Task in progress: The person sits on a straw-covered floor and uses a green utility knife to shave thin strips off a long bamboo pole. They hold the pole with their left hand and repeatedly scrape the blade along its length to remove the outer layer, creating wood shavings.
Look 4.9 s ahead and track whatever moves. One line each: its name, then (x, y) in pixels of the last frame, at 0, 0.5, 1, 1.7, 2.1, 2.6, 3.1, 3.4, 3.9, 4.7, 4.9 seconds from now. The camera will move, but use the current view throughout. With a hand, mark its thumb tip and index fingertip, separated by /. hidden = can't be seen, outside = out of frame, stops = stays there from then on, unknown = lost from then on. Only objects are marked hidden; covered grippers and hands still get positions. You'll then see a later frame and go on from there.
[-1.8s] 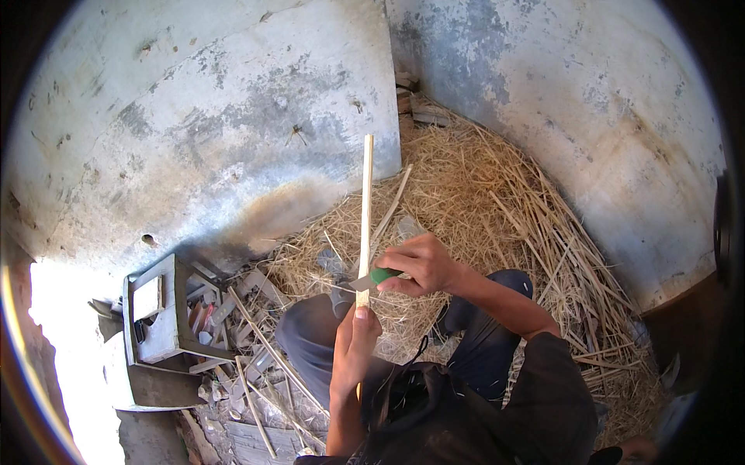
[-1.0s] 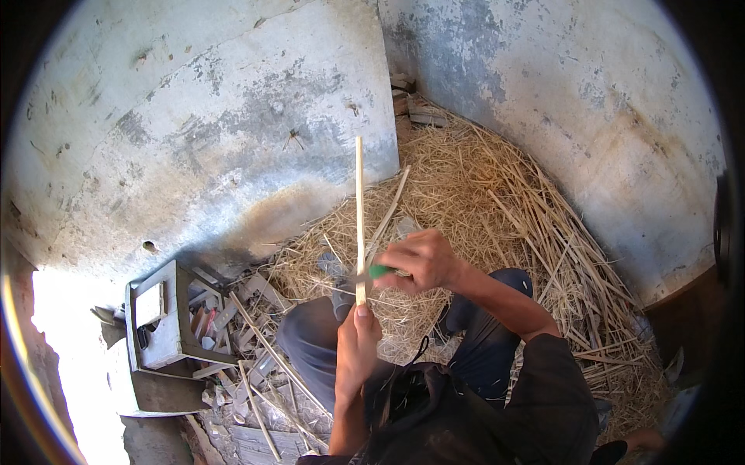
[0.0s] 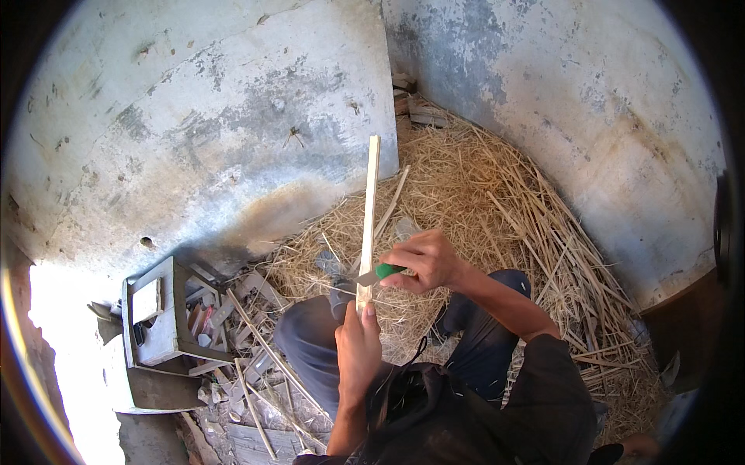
long split bamboo pole: (367, 253) (374, 266) (363, 253) (373, 271) (368, 269) (364, 262) (366, 273) (363, 262) (365, 264) (385, 296) (374, 301)
green utility knife: (385, 271) (411, 210) (387, 276) (412, 215) (398, 258) (382, 273) (401, 242) (383, 278) (385, 269) (431, 179) (463, 157)
left hand: (366, 305)/(373, 314) (376, 330)/(380, 338) (367, 315)/(366, 325) (373, 334)/(378, 344) (368, 329)/(376, 344) (366, 323)/(377, 343) (366, 334)/(368, 341) (368, 324)/(366, 333) (369, 330)/(370, 337) (375, 362)/(376, 367) (368, 363)/(365, 367)
right hand: (381, 286)/(387, 263) (408, 223)/(412, 212) (384, 288)/(391, 265) (410, 220)/(413, 212) (397, 270)/(402, 251) (378, 286)/(386, 265) (395, 255)/(401, 240) (378, 295)/(385, 272) (380, 284)/(388, 261) (429, 183)/(432, 179) (461, 163)/(455, 167)

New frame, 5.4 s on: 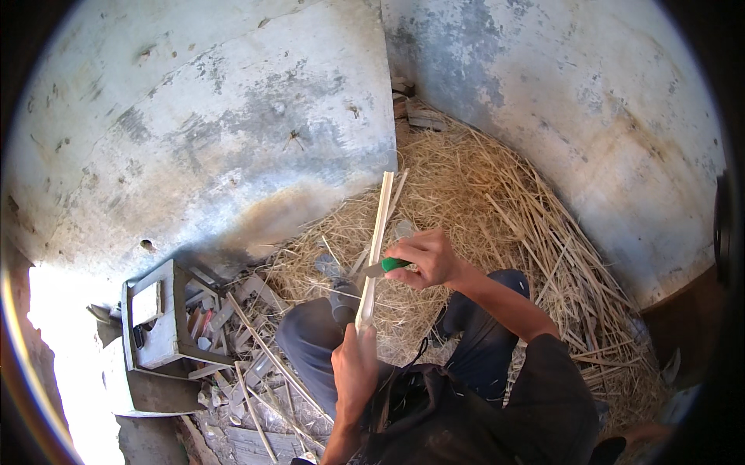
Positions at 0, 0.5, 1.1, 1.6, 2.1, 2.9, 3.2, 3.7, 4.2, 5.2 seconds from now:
long split bamboo pole: (372, 270) (375, 267) (377, 282) (359, 290) (375, 279) (389, 309) (366, 285) (367, 267) stops
green utility knife: (390, 264) (395, 260) (415, 220) (438, 196) (395, 264) (460, 171) (405, 253) (382, 288) (386, 278) (384, 286)
left hand: (370, 331)/(364, 339) (371, 333)/(369, 341) (370, 346)/(367, 353) (356, 352)/(361, 364) (370, 339)/(376, 361) (373, 368)/(380, 391) (357, 348)/(369, 374) (367, 328)/(375, 340) (368, 329)/(375, 348) (371, 333)/(369, 338)
right hand: (384, 277)/(393, 259) (387, 275)/(397, 255) (405, 235)/(412, 221) (433, 205)/(433, 203) (388, 277)/(397, 260) (447, 181)/(447, 182) (398, 267)/(406, 253) (378, 303)/(386, 284) (381, 294)/(391, 273) (380, 300)/(388, 280)

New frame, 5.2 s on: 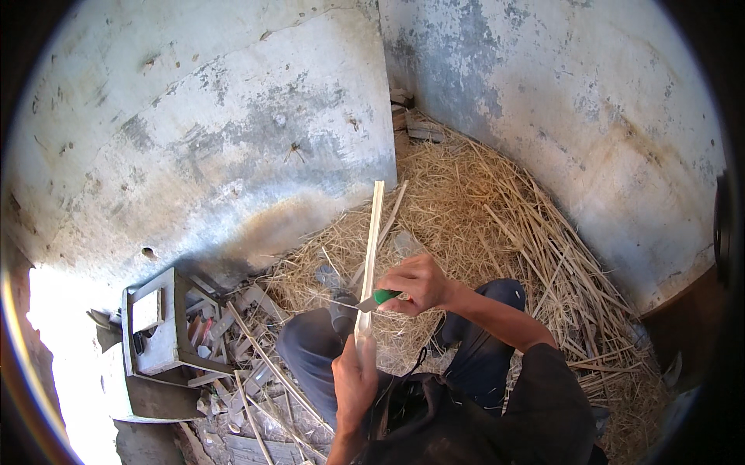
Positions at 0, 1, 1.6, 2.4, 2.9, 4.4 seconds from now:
long split bamboo pole: (368, 279) (395, 316) (368, 283) (383, 311) (373, 300) (378, 306)
green utility knife: (382, 296) (454, 183) (384, 285) (451, 200) (399, 263) (403, 274)
left hand: (370, 342)/(367, 347) (383, 374)/(379, 373) (373, 346)/(368, 353) (378, 372)/(376, 367) (371, 359)/(368, 362) (373, 369)/(373, 375)
right hand: (379, 310)/(386, 290) (445, 191)/(442, 192) (377, 303)/(387, 282) (442, 206)/(442, 209) (391, 274)/(399, 260) (394, 285)/(403, 268)

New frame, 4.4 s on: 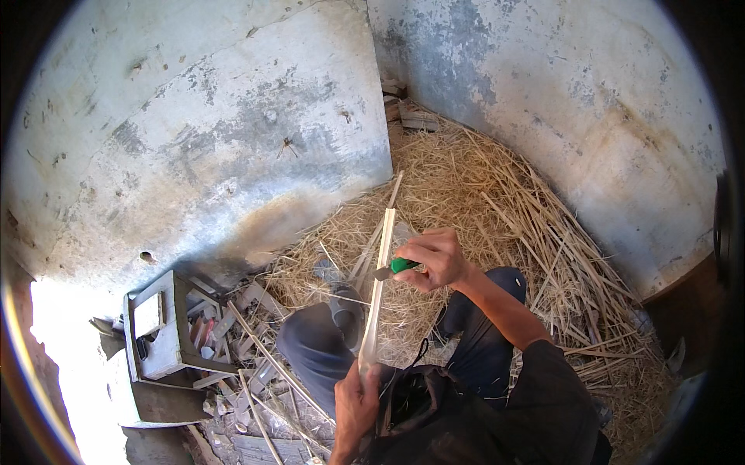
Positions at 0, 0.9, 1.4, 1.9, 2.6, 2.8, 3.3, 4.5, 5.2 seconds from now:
long split bamboo pole: (376, 299) (297, 324) (272, 233) (331, 233) (415, 219) (419, 213) (416, 200) (416, 219) (404, 211)
green utility knife: (400, 265) (455, 211) (403, 292) (371, 309) (441, 242) (446, 247) (435, 284) (462, 266) (413, 322)
left hand: (373, 363)/(374, 369) (304, 347)/(308, 349) (284, 100)/(293, 127) (368, 51)/(363, 78) (383, 330)/(372, 299) (388, 341)/(388, 323) (383, 327)/(396, 341) (383, 353)/(394, 366) (379, 349)/(389, 360)
right hand: (392, 277)/(400, 259) (446, 212)/(447, 213) (382, 304)/(369, 297) (343, 326)/(337, 303) (408, 253)/(410, 241) (411, 256)/(414, 244) (427, 294)/(423, 279) (449, 275)/(449, 260) (405, 334)/(412, 311)

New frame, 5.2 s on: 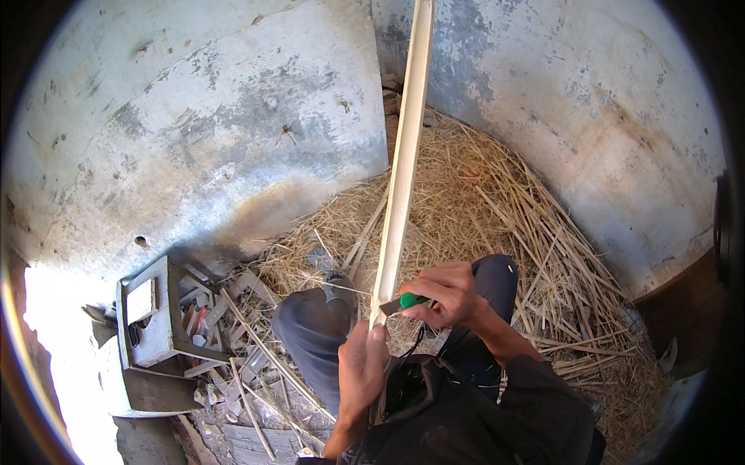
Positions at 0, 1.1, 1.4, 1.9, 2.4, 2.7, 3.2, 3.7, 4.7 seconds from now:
long split bamboo pole: (400, 192) (394, 193) (397, 191) (409, 198) (396, 205) (423, 212) (403, 215) (399, 194) (418, 202)
green utility knife: (409, 301) (404, 305) (407, 301) (429, 253) (422, 225) (460, 163) (441, 183) (403, 296) (442, 230)
left hand: (374, 328)/(384, 341) (371, 327)/(387, 336) (371, 330)/(390, 333) (371, 342)/(383, 362) (357, 353)/(370, 372) (361, 369)/(367, 385) (361, 361)/(360, 370) (374, 327)/(379, 332) (384, 342)/(388, 349)
right hand: (400, 312)/(407, 290) (396, 322)/(403, 295) (397, 319)/(405, 291) (415, 266)/(423, 248) (417, 227)/(423, 213) (451, 165)/(453, 160) (450, 168)/(437, 185) (394, 309)/(398, 287) (426, 241)/(433, 227)

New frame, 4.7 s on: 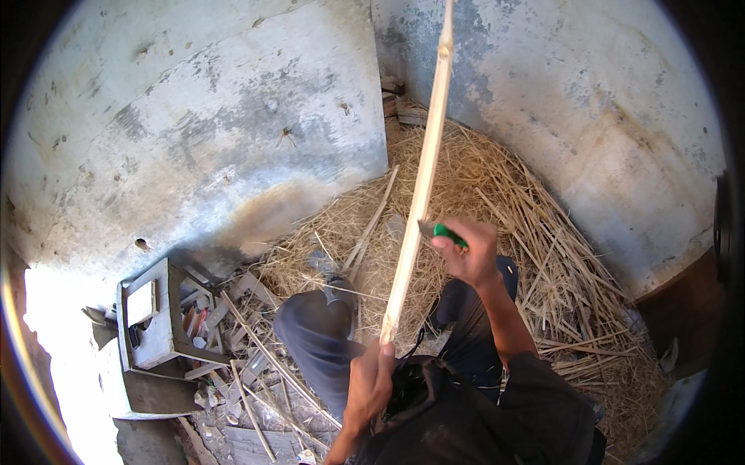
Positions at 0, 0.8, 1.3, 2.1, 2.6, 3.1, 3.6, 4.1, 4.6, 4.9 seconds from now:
long split bamboo pole: (420, 203) (391, 193) (392, 193) (399, 197) (407, 209) (403, 222) (394, 242) (393, 264) (345, 230) (378, 193)
green utility knife: (443, 231) (398, 306) (398, 304) (404, 300) (420, 276) (422, 262) (425, 232) (440, 189) (446, 193) (403, 275)
left hand: (386, 343)/(389, 350) (373, 331)/(381, 323) (375, 330)/(380, 321) (373, 341)/(379, 329) (375, 354)/(381, 349) (366, 372)/(371, 368) (359, 392)/(365, 397) (354, 406)/(357, 418) (340, 366)/(342, 379) (363, 329)/(365, 337)
right hand: (428, 243)/(435, 229) (389, 319)/(397, 297) (389, 317)/(397, 296) (392, 315)/(404, 290) (404, 289)/(416, 267) (407, 275)/(418, 257) (411, 241)/(421, 228) (430, 193)/(435, 186) (439, 197)/(442, 198) (396, 286)/(401, 268)

